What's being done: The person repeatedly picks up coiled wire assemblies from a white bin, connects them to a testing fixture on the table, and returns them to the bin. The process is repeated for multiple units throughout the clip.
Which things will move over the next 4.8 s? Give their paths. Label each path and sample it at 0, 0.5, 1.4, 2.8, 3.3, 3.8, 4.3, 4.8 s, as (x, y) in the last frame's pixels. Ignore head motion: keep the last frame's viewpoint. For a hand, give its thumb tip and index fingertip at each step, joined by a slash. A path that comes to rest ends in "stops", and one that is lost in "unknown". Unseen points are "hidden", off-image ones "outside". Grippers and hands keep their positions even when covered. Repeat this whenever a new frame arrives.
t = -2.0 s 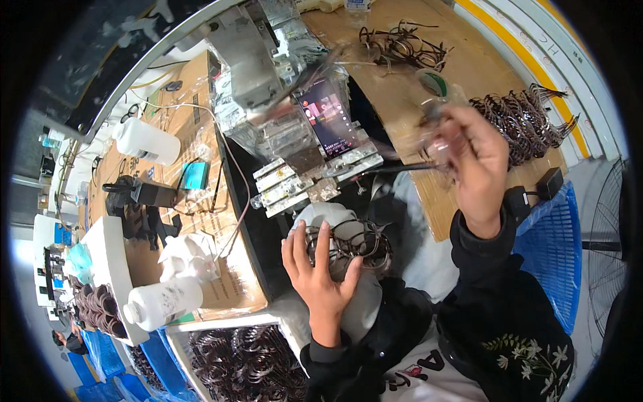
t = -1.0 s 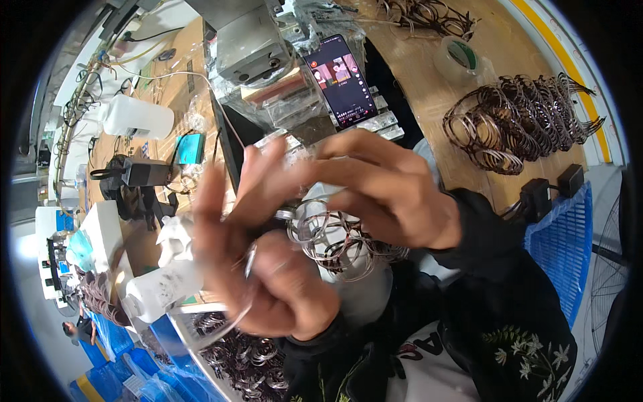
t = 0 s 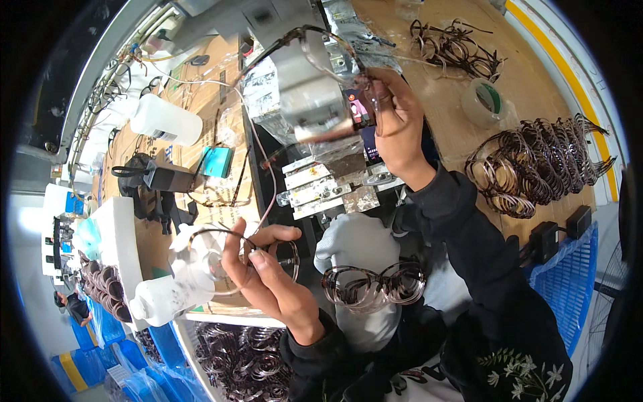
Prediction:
stack of brown eyeglass frames: (241, 259) (233, 252) (237, 255) (233, 249) (248, 238) (238, 243) (258, 243) (244, 251)
tortoiseshell eyeglass frame: (241, 259) (251, 279) hidden hidden hidden hidden hidden hidden
tortoiseshell eyeglass frame: (306, 85) (237, 261) hidden hidden hidden hidden hidden hidden
tortoiseshell eyeglass frame: hidden hidden hidden (349, 62) (310, 77) hidden hidden hidden
tortoiseshell eyeglass frame: hidden hidden hidden hidden hidden (377, 297) (376, 293) (498, 314)
left hand: (254, 255)/(239, 223) (297, 268)/(253, 210) (231, 252)/(229, 211) (246, 236)/(215, 217) (207, 264)/(240, 195) (329, 241)/(253, 210) (299, 238)/(252, 214) (268, 240)/(234, 223)
right hand: (373, 84)/(358, 75) (386, 239)/(378, 220) (367, 80)/(354, 83) (412, 90)/(399, 83) (370, 84)/(358, 72) (379, 246)/(374, 229) (395, 317)/(395, 304) (494, 219)/(480, 200)

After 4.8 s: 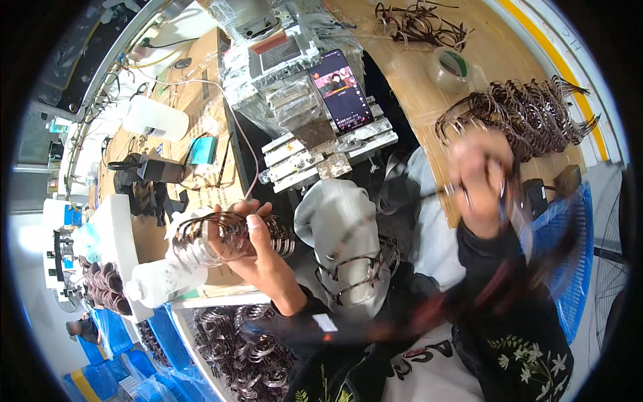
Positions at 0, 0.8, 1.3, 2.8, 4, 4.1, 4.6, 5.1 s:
stack of brown eyeglass frames: (233, 237) (233, 221) (269, 249) (257, 242) (265, 221) (260, 232) (240, 250) (257, 247)
tortoiseshell eyeglass frame: (482, 261) (324, 185) (427, 252) hidden hidden hidden hidden hidden
tortoiseshell eyeglass frame: (362, 269) (362, 269) (362, 269) (307, 48) (337, 232) (331, 241) hidden hidden
tortoiseshell eyeglass frame: (362, 289) (362, 289) (362, 289) (362, 289) (362, 289) (362, 289) (384, 256) (280, 60)
left hand: (249, 217)/(217, 206) (177, 264)/(221, 181) (207, 299)/(247, 201) (301, 212)/(247, 204) (309, 232)/(240, 172) (318, 229)/(233, 186) (250, 234)/(204, 219) (296, 231)/(230, 217)
right hand: (465, 168)/(448, 150) (362, 109)/(350, 102) (432, 230)/(449, 204) (364, 68)/(352, 69) (358, 203)/(350, 190) (361, 220)/(350, 208) (430, 222)/(420, 218) (323, 61)/(314, 73)

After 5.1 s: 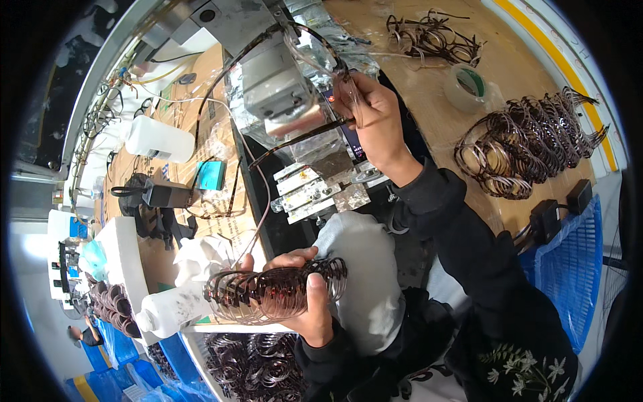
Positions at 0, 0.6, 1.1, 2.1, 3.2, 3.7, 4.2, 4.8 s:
stack of brown eyeglass frames: (275, 289) (297, 314) (307, 346) outside outside outside outside hidden
tortoiseshell eyeglass frame: (296, 85) (401, 293) hidden hidden hidden hidden hidden hidden
left hand: (316, 273)/(245, 256) (227, 328)/(276, 263) outside/(273, 301) outside outside outside outside outside
right hand: (342, 84)/(332, 97) (443, 241)/(434, 239) (411, 317)/(389, 319) (377, 295)/(367, 281) (383, 277)/(376, 262) (380, 282)/(373, 271) (381, 288)/(374, 278) (416, 360)/(421, 317)

